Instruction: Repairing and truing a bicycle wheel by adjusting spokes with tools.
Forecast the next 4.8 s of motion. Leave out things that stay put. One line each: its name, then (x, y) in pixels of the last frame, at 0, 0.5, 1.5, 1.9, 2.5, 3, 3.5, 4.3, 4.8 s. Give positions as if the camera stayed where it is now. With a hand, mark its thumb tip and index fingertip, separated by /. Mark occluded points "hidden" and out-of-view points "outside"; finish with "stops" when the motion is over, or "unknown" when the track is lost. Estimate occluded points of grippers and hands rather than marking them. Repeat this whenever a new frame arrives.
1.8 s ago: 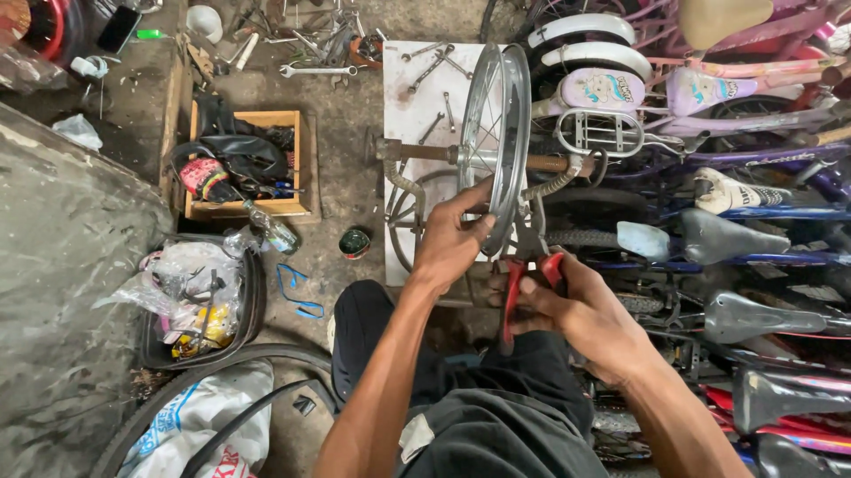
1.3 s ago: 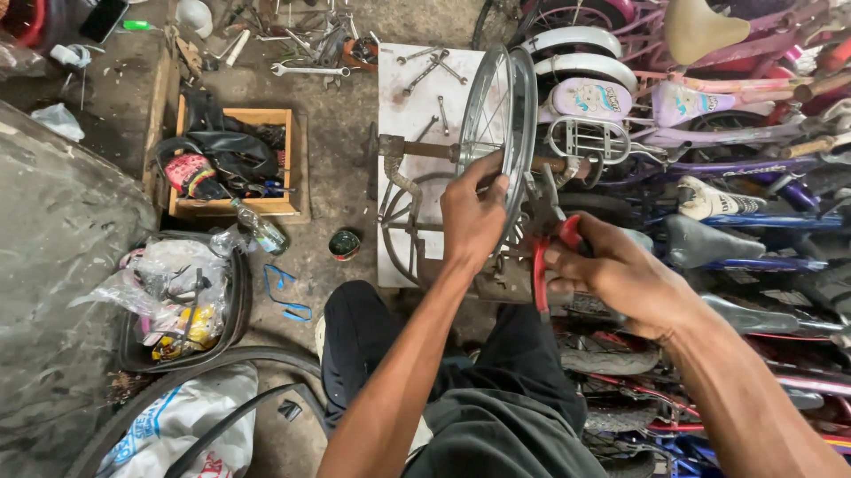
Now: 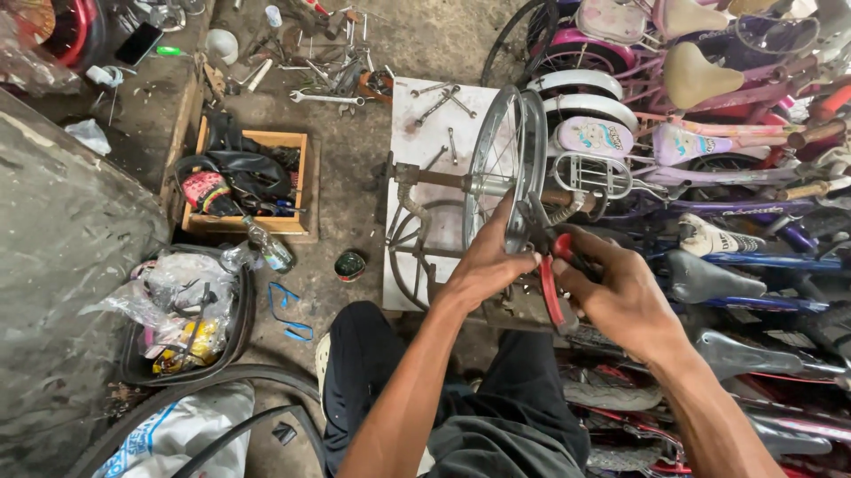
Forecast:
silver spoked bicycle wheel: (507, 179) (505, 182) (500, 186) (496, 178) (490, 163) (495, 169) (504, 179) (505, 170) (507, 170)
red and black handled cutting pliers: (553, 252) (539, 231) (557, 233) (551, 236) (548, 225) (548, 212) (571, 199) (556, 202) (557, 196)
left hand: (536, 262)/(513, 192) (539, 239)/(523, 196) (519, 237)/(519, 189) (515, 239)/(527, 184) (517, 214)/(514, 169) (519, 209)/(517, 167) (520, 205)/(525, 162) (534, 201)/(536, 159) (530, 202)/(536, 161)
right hand: (554, 263)/(558, 233) (548, 316)/(548, 226) (536, 233)/(549, 200) (530, 235)/(544, 209) (523, 221)/(539, 203) (525, 203)/(538, 195) (547, 197)/(562, 207) (532, 192)/(548, 191) (533, 182)/(554, 188)

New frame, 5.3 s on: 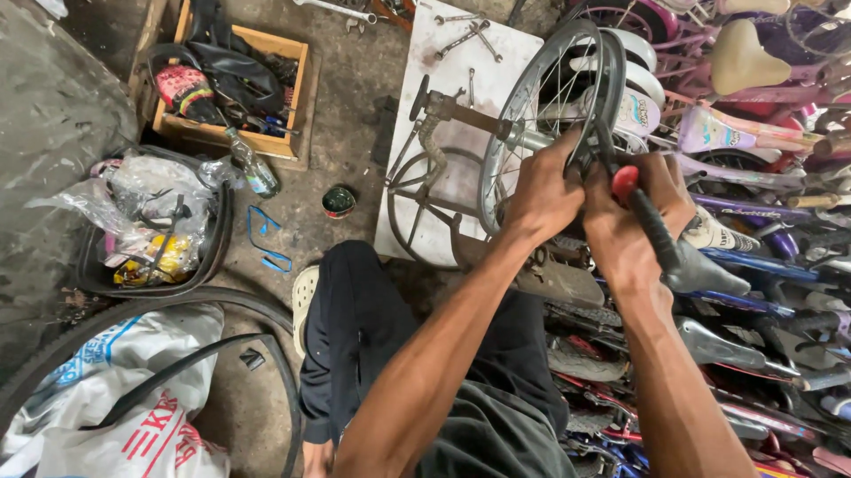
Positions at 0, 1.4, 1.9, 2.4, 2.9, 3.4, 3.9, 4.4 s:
silver spoked bicycle wheel: (553, 133) (586, 139) (598, 146) (576, 152) (579, 153) (597, 151) (598, 157) (593, 159)
red and black handled cutting pliers: (625, 183) (628, 271) (621, 273) (617, 277) (618, 277) (620, 280) (624, 281) (621, 274)
black rubber rim strip: hidden hidden hidden hidden (605, 111) (612, 125) (591, 186) (574, 219)
left hand: (579, 172)/(597, 131) (584, 188)/(580, 140) (597, 138)/(610, 124) (589, 113)/(595, 107) (610, 84)/(609, 85) (592, 139)/(594, 139) (568, 219)/(573, 210) (563, 244)/(558, 235)
right hand: (598, 168)/(619, 177) (617, 247)/(617, 240) (603, 246)/(608, 244) (596, 248)/(609, 243) (596, 251)/(610, 243) (599, 251)/(608, 245) (611, 252)/(609, 245) (612, 246)/(608, 239)

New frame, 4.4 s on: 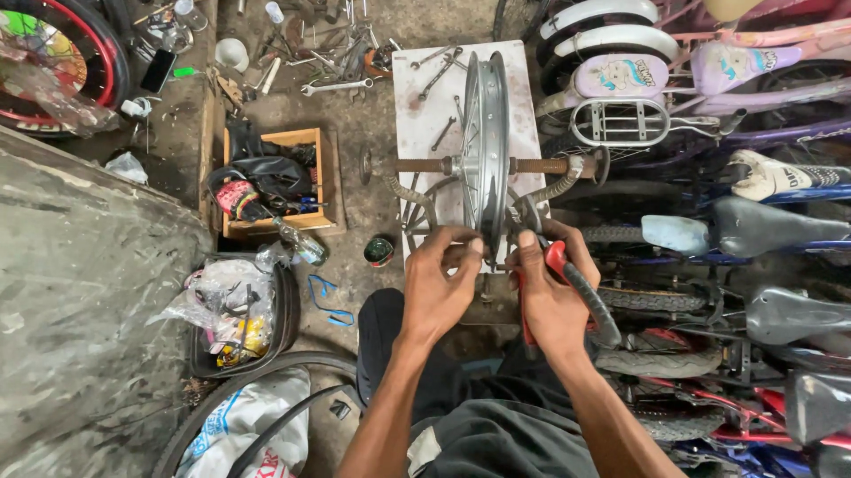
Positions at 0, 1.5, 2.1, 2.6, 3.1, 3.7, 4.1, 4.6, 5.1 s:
black rubber rim strip: (488, 219) (484, 211) (485, 197) (486, 192) (485, 189) hidden hidden hidden hidden
left hand: (481, 246)/(480, 237) (487, 245)/(477, 250) (478, 238)/(473, 231) (473, 239)/(477, 200) (473, 233)/(478, 219) (481, 237)/(489, 214) stops

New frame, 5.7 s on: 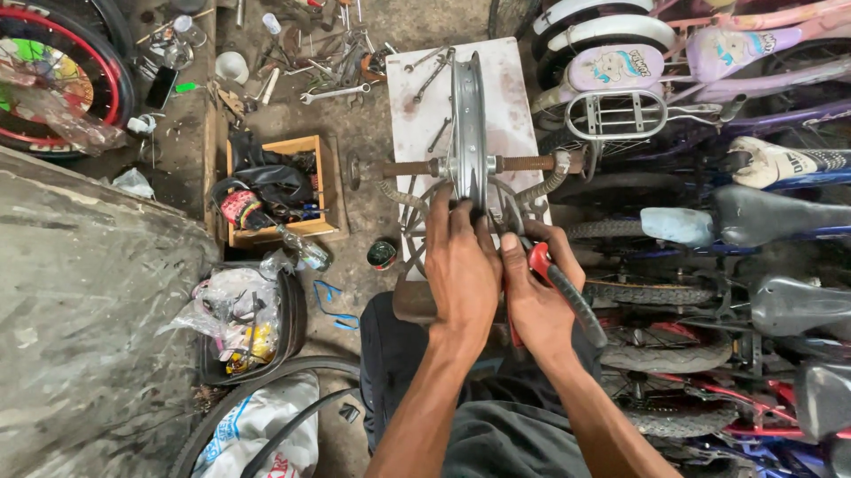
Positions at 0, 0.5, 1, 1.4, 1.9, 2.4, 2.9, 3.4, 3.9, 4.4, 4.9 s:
black rubber rim strip: (473, 190) (474, 185) (473, 188) (472, 171) (470, 180) (472, 178) (473, 177) (470, 173) hidden hidden hidden
left hand: (483, 220)/(469, 202) (472, 217)/(457, 197) (476, 215)/(465, 212) (476, 199)/(460, 190) (475, 206)/(466, 202) (474, 211)/(463, 195) (472, 210)/(464, 188) (471, 203)/(464, 195) (475, 219)/(464, 189) (476, 198)/(476, 185) (476, 196)/(478, 185)

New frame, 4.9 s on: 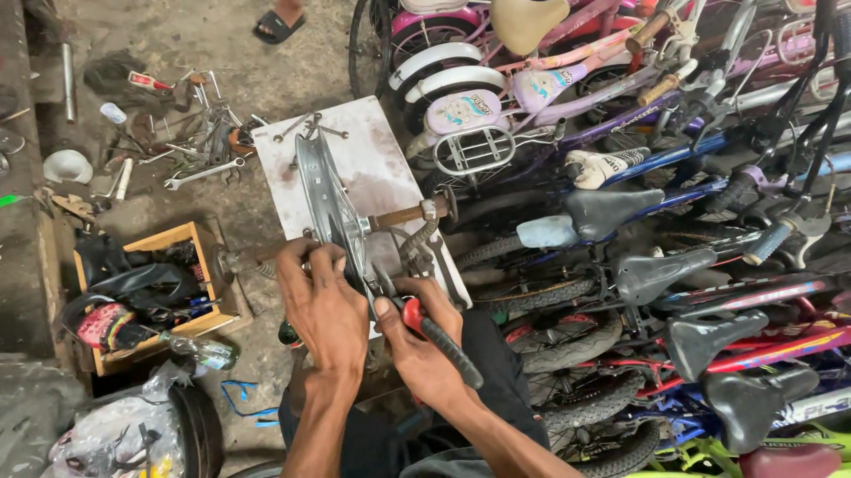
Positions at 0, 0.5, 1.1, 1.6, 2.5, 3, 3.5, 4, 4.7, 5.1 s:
silver spoked bicycle wheel: (332, 226) (340, 224) (343, 233) (348, 236) (342, 230) (334, 223) (328, 224) (330, 226) (330, 232) (331, 236)
black rubber rim strip: hidden hidden hidden hidden (348, 263) (341, 241) (333, 231) hidden hidden (336, 234)
left hand: (339, 263)/(336, 254) (349, 265)/(343, 255) (349, 252)/(333, 243) (340, 253)/(333, 246) (325, 268)/(318, 256) (363, 270)/(338, 241) (357, 260)/(329, 240) (343, 249)/(334, 243) (348, 250)/(328, 247) (344, 260)/(331, 244)

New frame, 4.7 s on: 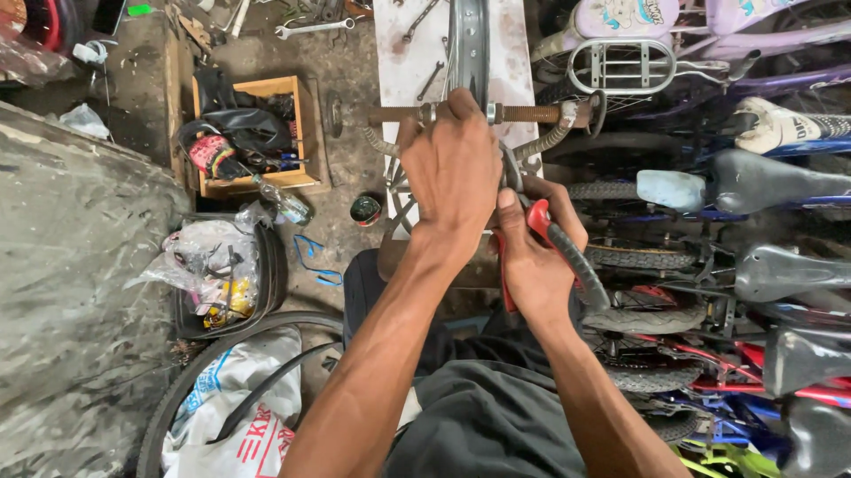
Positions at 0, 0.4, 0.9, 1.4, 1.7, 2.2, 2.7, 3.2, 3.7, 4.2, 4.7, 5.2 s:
black rubber rim strip: hidden (475, 103) (359, 182) (246, 227) hidden hidden hidden hidden hidden hidden hidden hidden
left hand: (479, 127)/(461, 116) (474, 135)/(466, 114) (381, 162)/(380, 153) (263, 219)/(241, 188) (462, 132)/(457, 74) (468, 142)/(472, 77) (468, 168)/(467, 111) (459, 165)/(471, 116) (458, 168)/(464, 130) (470, 198)/(474, 131) (488, 183)/(481, 126) (491, 187)/(496, 162)
right hand: (504, 194)/(511, 186) (505, 194)/(511, 185) (507, 197)/(514, 187) (502, 195)/(510, 186) (508, 193)/(514, 183) (507, 194)/(513, 183) (505, 194)/(512, 185) (504, 193)/(510, 183) (505, 193)/(512, 183) (512, 182)/(506, 179) (509, 179)/(493, 185) (497, 180)/(490, 189)

